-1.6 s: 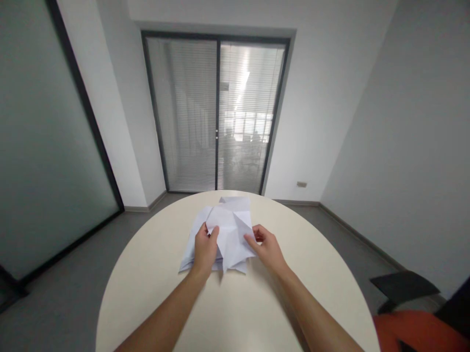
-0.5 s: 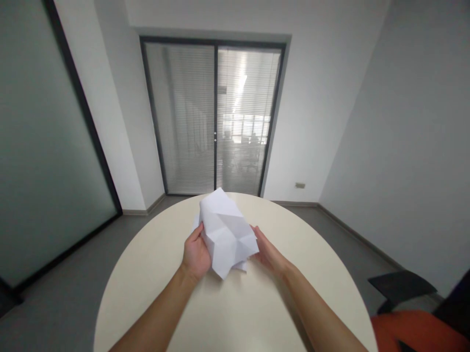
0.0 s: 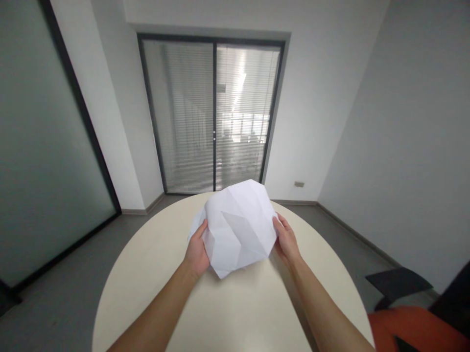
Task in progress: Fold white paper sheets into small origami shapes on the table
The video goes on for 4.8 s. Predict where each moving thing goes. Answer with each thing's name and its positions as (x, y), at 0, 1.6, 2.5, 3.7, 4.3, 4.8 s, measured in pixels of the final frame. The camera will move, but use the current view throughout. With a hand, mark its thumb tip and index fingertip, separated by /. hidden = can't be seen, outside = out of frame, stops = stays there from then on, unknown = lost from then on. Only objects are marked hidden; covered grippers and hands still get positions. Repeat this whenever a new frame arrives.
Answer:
white paper sheet: (239, 227) (241, 295) (233, 251) (212, 232) (209, 230) (182, 219)
stack of white paper: (198, 226) (198, 226) (198, 226) (211, 241) (208, 236) (181, 222)
left hand: (210, 220)/(218, 218) (225, 231)/(223, 237) (215, 225)/(213, 228) (226, 249)/(224, 234) (219, 254)/(228, 249) (184, 240)/(189, 238)
right hand: (273, 218)/(271, 214) (256, 234)/(255, 236) (256, 233)/(252, 225) (236, 266)/(231, 258) (253, 238)/(250, 239) (254, 245)/(257, 232)

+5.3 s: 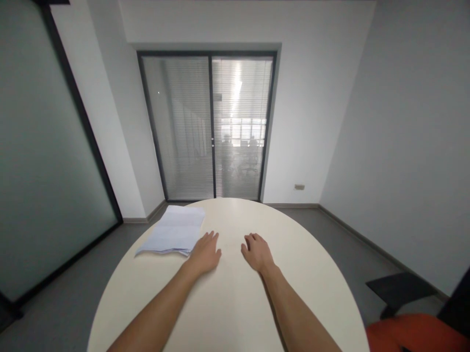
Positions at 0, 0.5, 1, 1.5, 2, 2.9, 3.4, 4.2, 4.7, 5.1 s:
white paper sheet: (174, 230) (174, 230) (174, 230) (174, 230) (174, 230) (171, 227) (172, 226) (174, 225) (212, 230) (230, 249)
right hand: (244, 244)/(245, 238) (232, 243)/(232, 233) stops

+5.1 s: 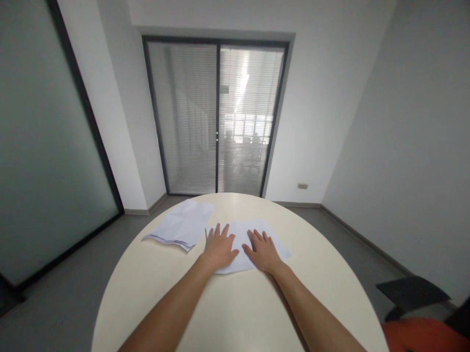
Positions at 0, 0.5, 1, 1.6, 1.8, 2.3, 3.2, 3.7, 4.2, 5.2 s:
white paper sheet: (242, 245) (242, 248) (252, 258) (252, 258) (252, 259) (255, 262) (254, 261) (252, 260) (254, 261) (245, 250)
left hand: (238, 251)/(234, 240) (215, 235)/(207, 228) (245, 257)/(242, 242) (240, 255)/(238, 239) (241, 255)/(238, 241) (237, 253)/(238, 238) (238, 251)/(238, 239) (240, 252)/(237, 238) (237, 251)/(238, 238) (231, 244)/(228, 232)

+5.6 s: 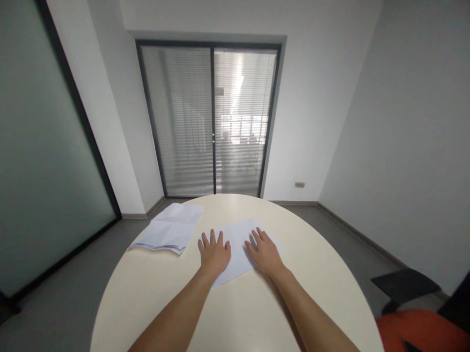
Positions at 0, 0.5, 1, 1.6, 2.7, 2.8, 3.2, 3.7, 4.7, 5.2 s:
white paper sheet: (239, 249) (238, 250) (240, 249) (244, 264) (244, 257) (244, 256) (243, 257) (242, 257) (242, 244) (243, 236)
left hand: (227, 243)/(220, 233) (230, 245)/(221, 233) (231, 245)/(222, 234) (229, 241)/(223, 240) (236, 253)/(235, 240) (237, 253)/(236, 240) (235, 251)/(236, 240) (232, 248)/(235, 243) (222, 230)/(225, 230) (218, 229)/(222, 227)
right hand: (247, 244)/(253, 232) (244, 249)/(252, 235) (262, 241)/(272, 235) (266, 241)/(265, 239) (249, 249)/(248, 242) (249, 249)/(248, 242) (248, 251)/(248, 242) (250, 248)/(248, 246) (262, 231)/(260, 231) (267, 227)/(266, 227)

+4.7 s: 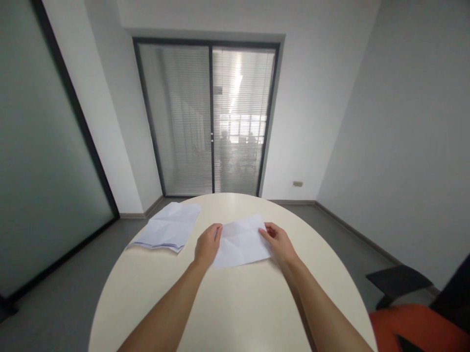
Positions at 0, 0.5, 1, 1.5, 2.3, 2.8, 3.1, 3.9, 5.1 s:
white paper sheet: (240, 242) (242, 233) (238, 228) (242, 250) (240, 252) (240, 253) (241, 250) (236, 245) (234, 237)
left hand: (220, 228)/(223, 228) (217, 226)/(221, 225) (211, 232)/(217, 233) (226, 243)/(228, 232) (234, 251)/(233, 240) (235, 252)/(233, 239) (231, 246)/(236, 241) (236, 251)/(232, 240) (237, 254)/(238, 244)
right hand: (260, 229)/(258, 228) (265, 224)/(264, 224) (261, 236)/(262, 233) (264, 239)/(257, 240) (243, 246)/(244, 236) (242, 245)/(242, 233) (243, 248)/(245, 236) (242, 249)/(245, 234) (243, 253)/(242, 242)

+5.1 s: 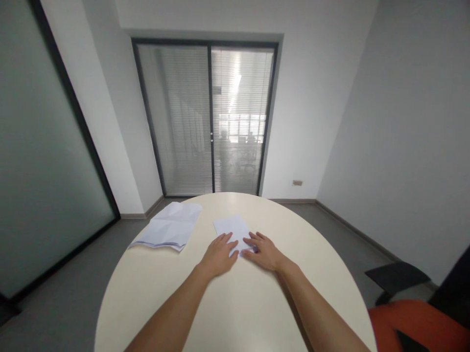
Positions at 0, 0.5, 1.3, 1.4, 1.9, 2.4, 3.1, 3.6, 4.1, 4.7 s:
left hand: (237, 252)/(238, 242) (240, 259)/(239, 244) (231, 245)/(234, 245) (231, 243)/(233, 244) (229, 243)/(232, 238) (230, 246)/(237, 244) (238, 250)/(242, 246) (234, 251)/(240, 237) (231, 241)/(234, 240) (224, 235)/(231, 231)
right hand: (244, 251)/(242, 240) (251, 243)/(248, 244) (254, 241)/(251, 244) (255, 240)/(252, 242) (255, 240)/(251, 239) (251, 244)/(245, 241) (241, 249)/(243, 235) (249, 243)/(250, 226) (255, 234)/(254, 233) (259, 233)/(254, 232)

